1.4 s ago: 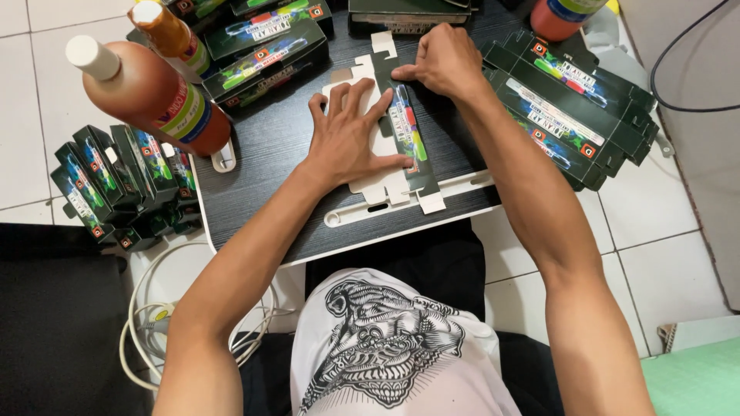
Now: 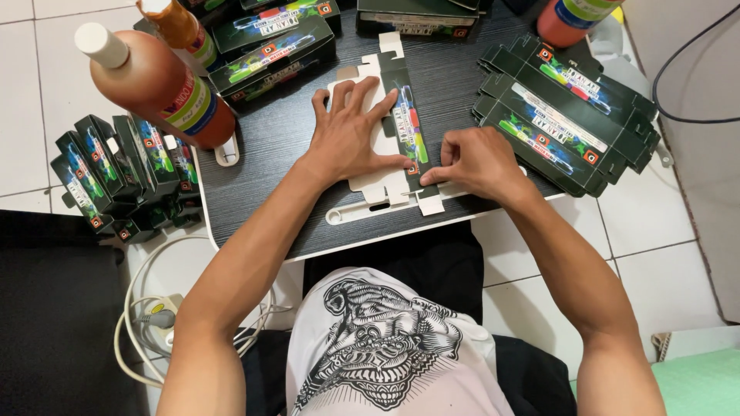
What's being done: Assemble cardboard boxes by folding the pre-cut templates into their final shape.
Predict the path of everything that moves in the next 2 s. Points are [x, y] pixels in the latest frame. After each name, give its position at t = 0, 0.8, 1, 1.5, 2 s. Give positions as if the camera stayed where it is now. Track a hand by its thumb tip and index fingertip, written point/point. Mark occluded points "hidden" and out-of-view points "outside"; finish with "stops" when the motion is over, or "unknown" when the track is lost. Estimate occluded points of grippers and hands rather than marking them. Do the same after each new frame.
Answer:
right hand: [421, 182]/[454, 168] [398, 104]/[431, 87] [395, 87]/[439, 72] [392, 69]/[428, 77] [404, 126]/[431, 130]

